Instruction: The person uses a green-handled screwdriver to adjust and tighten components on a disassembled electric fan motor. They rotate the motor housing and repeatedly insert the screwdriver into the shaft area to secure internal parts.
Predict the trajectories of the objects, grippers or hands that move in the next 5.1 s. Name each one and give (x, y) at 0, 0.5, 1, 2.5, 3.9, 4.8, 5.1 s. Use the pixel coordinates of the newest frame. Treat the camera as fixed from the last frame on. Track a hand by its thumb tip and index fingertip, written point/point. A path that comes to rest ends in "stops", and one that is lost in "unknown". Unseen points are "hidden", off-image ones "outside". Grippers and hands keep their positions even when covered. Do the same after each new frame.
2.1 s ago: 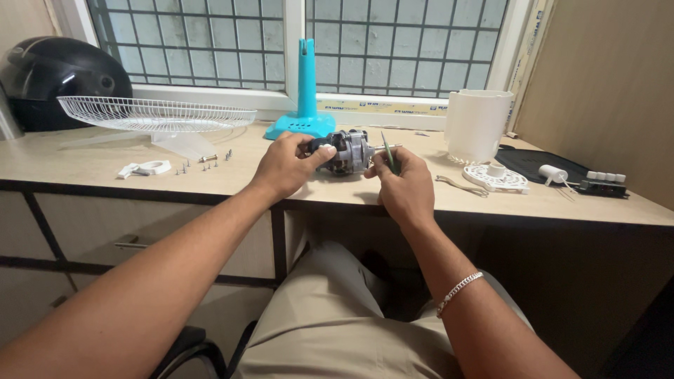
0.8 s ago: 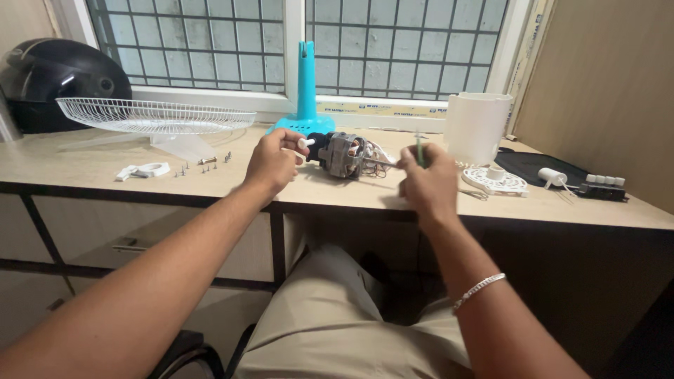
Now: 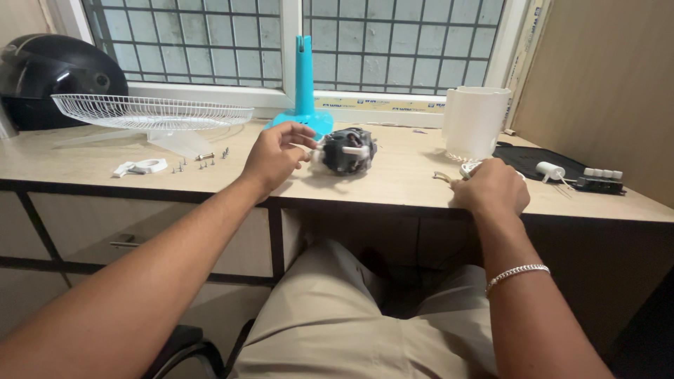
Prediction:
grey fan motor with white bracket: (347, 151) (352, 153) (353, 153) (328, 146) (311, 149) stops
green-handled screwdriver: (473, 168) (462, 171) (465, 159) (391, 144) stops
curved metal link arm: (445, 178) (440, 181) (445, 155) (381, 134) (375, 136) stops
left hand: (302, 155)/(312, 138) (318, 160)/(315, 133) (329, 171)/(309, 151) (320, 175)/(300, 150) (306, 116)/(259, 90) (283, 118)/(258, 99) (307, 78)/(298, 84)
right hand: (451, 187)/(470, 185) (448, 189)/(466, 187) (452, 166)/(462, 169) (380, 145)/(378, 152) (374, 147)/(373, 157) (376, 146)/(375, 154) (380, 142)/(378, 156)

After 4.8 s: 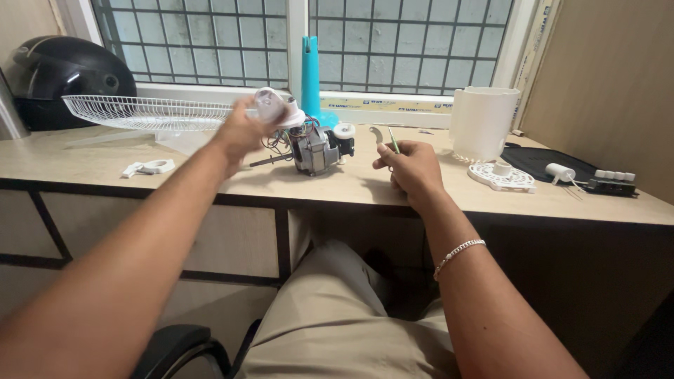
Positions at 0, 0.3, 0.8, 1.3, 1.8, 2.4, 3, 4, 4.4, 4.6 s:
green-handled screwdriver: (395, 144) (399, 142) (393, 135) (424, 143) (452, 150) (435, 159) (448, 149) (442, 149) stops
curved metal link arm: (378, 138) (377, 139) hidden hidden hidden hidden hidden hidden (330, 155) (341, 125)
left hand: (288, 118)/(263, 99) (313, 78)/(304, 85) (375, 117)/(364, 131) (356, 92)/(352, 85) (347, 125)/(345, 115) (348, 128)/(347, 121) (347, 126)/(346, 120) (348, 124)/(345, 119) (347, 124)/(347, 112) (345, 94)/(346, 88)
right hand: (381, 146)/(380, 154) (385, 142)/(383, 156) (382, 139)/(379, 134) (402, 125)/(395, 133) (435, 155)/(441, 159) (431, 175)/(446, 171) (438, 153)/(444, 156) (429, 152)/(432, 157) stops

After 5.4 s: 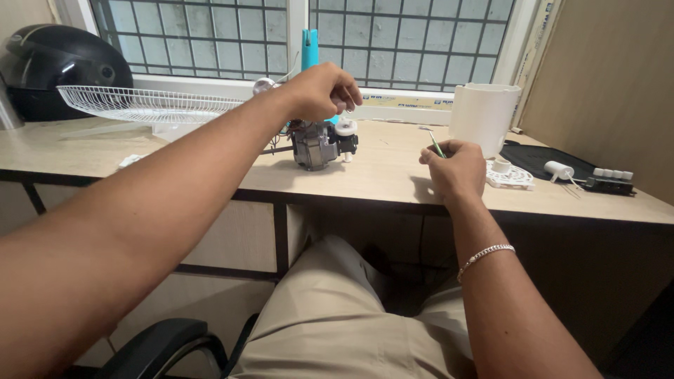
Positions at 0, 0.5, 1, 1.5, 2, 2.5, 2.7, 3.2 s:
left hand: (331, 106)/(357, 104) (349, 91)/(353, 82) (347, 116)/(355, 113) (345, 119)/(356, 117) (344, 122)/(352, 116) (344, 130)/(356, 119) (344, 132)/(354, 124) (344, 131)/(351, 123)

